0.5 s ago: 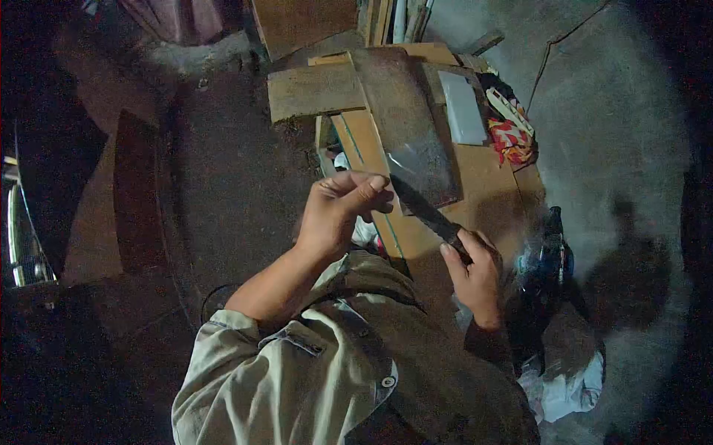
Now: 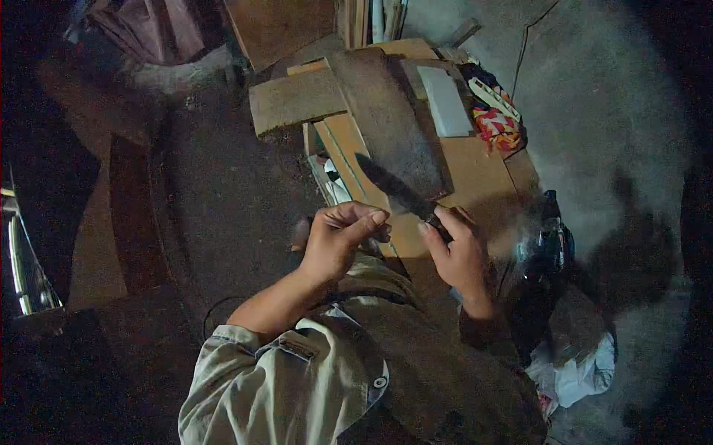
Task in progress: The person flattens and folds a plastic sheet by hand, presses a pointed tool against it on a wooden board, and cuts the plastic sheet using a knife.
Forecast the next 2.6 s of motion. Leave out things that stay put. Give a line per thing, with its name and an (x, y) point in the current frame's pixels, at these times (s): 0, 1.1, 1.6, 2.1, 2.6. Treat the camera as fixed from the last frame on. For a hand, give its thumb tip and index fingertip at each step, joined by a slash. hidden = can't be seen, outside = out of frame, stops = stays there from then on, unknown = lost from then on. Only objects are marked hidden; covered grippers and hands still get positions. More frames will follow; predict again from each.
dark-bladed knife: (405, 197) (448, 194) (452, 189) (438, 231) (417, 221)
small clear plastic sheet: (390, 226) (407, 234) (403, 222) (373, 207) (384, 254)
left hand: (379, 218)/(382, 218) (391, 227)/(392, 225) (387, 215)/(391, 221) (350, 187)/(358, 194) (388, 236)/(390, 232)
right hand: (426, 225)/(431, 210) (411, 226)/(412, 223) (421, 222)/(423, 219) (458, 261)/(466, 258) (440, 248)/(446, 236)

